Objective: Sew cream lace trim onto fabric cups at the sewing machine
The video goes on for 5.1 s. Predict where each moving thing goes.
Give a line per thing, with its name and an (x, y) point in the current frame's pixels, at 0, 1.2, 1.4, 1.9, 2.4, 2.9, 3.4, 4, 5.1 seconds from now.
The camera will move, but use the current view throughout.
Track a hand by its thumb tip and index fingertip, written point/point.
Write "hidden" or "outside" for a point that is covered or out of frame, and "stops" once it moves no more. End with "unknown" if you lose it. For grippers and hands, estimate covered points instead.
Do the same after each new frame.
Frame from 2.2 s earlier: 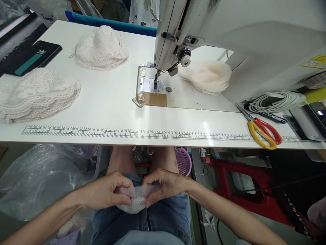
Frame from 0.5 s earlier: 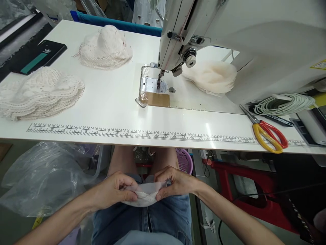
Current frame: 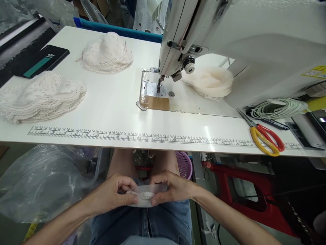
cream lace cup with sheer lining: (145, 197) (148, 195) (149, 198) (148, 198) (149, 199) (150, 200) (151, 203) (146, 196) (153, 203)
left hand: (140, 200)/(139, 200) (147, 193)/(142, 202) (149, 194)/(145, 205) (148, 192)/(142, 207) (149, 194)/(146, 209) (150, 195)/(148, 207) (150, 204)/(148, 212) (149, 199)/(147, 199) (153, 196)/(150, 206)
right hand: (152, 207)/(152, 199) (152, 201)/(157, 196) (154, 205)/(157, 199) (152, 206)/(156, 200) (153, 208)/(153, 200) (152, 205)/(155, 200) (150, 199)/(154, 202) (150, 207)/(158, 202) (153, 202)/(156, 203)

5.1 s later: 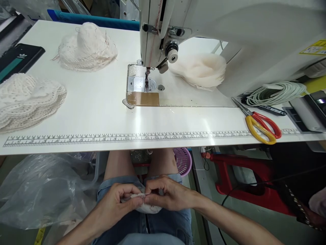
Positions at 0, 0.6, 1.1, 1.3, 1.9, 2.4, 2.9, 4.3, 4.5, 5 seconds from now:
cream lace cup with sheer lining: (147, 204) (153, 207) (155, 197) (155, 194) (145, 207) (143, 206) (143, 206) (146, 205) (147, 207) (147, 209)
red and yellow scissors: (257, 122) (257, 122) (264, 121) (258, 123) (179, 202) (175, 201) (175, 201) stops
right hand: (145, 204)/(150, 204) (148, 200)/(150, 202) (272, 125)/(270, 125) (258, 131)/(259, 126) (191, 205)/(178, 192) (187, 205)/(175, 194) (187, 206)/(173, 192) (181, 210)/(172, 197) stops

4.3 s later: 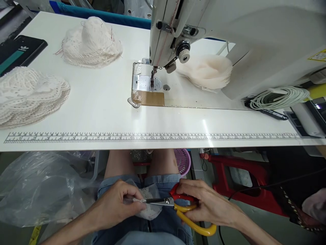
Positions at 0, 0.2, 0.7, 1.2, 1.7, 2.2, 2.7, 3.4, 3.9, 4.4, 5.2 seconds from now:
cream lace cup with sheer lining: (150, 206) (151, 207) (150, 209) (150, 209) (150, 209) (151, 210) (152, 211) (147, 202) (140, 198) (140, 199) (128, 201)
red and yellow scissors: (177, 203) (177, 204) (177, 204) (177, 204) (175, 205) (175, 205) (173, 205) (206, 161) (209, 115) stops
left hand: (146, 203)/(144, 212) (147, 205)/(144, 215) (145, 204)/(141, 211) (146, 204)/(142, 213) (146, 203)/(141, 210) (146, 203)/(137, 212) (147, 205)/(132, 212) (147, 199)/(146, 200) (142, 194)/(138, 196) (141, 199)/(136, 201) (137, 181)/(132, 193)
right hand: (184, 211)/(175, 197) (185, 210)/(177, 197) (185, 212)/(175, 197) (184, 212)/(175, 196) (184, 212)/(173, 196) (184, 213)/(174, 198) (178, 215)/(174, 202) (206, 171)/(204, 159) (208, 140)/(202, 129) (144, 201)/(146, 197) (134, 201)/(135, 181)

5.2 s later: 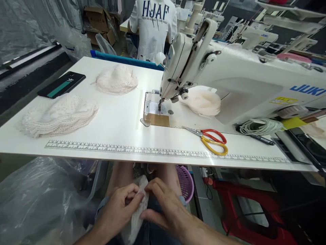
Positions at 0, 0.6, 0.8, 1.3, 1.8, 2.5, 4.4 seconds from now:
cream lace cup with sheer lining: (137, 212) (143, 208) (143, 204) (140, 211) (143, 208) (145, 208) (113, 74)
left hand: (145, 193)/(140, 206) (138, 199)/(139, 181) (141, 205)/(138, 208) (141, 206)/(136, 212) (138, 211)/(142, 210) (141, 210)/(140, 216) (96, 59)/(94, 52)
right hand: (142, 212)/(143, 193) (147, 194)/(147, 194) (148, 197)/(147, 196) (146, 209)/(145, 203) (148, 204)/(149, 203) (144, 210)/(144, 206) (122, 47)/(124, 50)

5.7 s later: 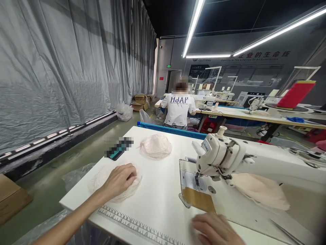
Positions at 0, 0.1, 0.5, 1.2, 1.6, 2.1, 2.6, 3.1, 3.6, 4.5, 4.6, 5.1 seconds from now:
cream lace piece: hidden hidden (129, 180) (131, 179) (132, 185) (149, 199) (169, 215) (167, 203) (166, 192) stops
cream lace piece: hidden hidden hidden hidden (154, 185) outside (239, 230) (253, 243) stops
sheer mesh cup lining: hidden hidden hidden hidden hidden hidden hidden hidden hidden (248, 190) (248, 190) (270, 196)
left hand: (135, 175)/(135, 180) (135, 173)/(133, 179) (133, 169)/(131, 173) (133, 168)/(130, 172) (125, 174)/(127, 167) unknown

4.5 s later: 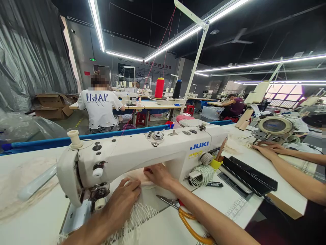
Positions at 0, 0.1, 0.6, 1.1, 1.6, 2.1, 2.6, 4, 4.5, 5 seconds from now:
red and yellow scissors: (182, 211) (182, 211) (182, 211) (182, 211) (190, 199) (200, 198) stops
sheer mesh cup lining: (141, 177) (141, 177) (148, 176) outside hidden hidden hidden hidden (131, 231) hidden
left hand: (137, 194)/(143, 197) (137, 195)/(143, 197) (138, 194)/(152, 181) outside unknown
right hand: (148, 173)/(145, 176) (148, 172)/(146, 175) (158, 174)/(155, 179) (182, 207)/(180, 212) (192, 219)/(191, 211) unknown

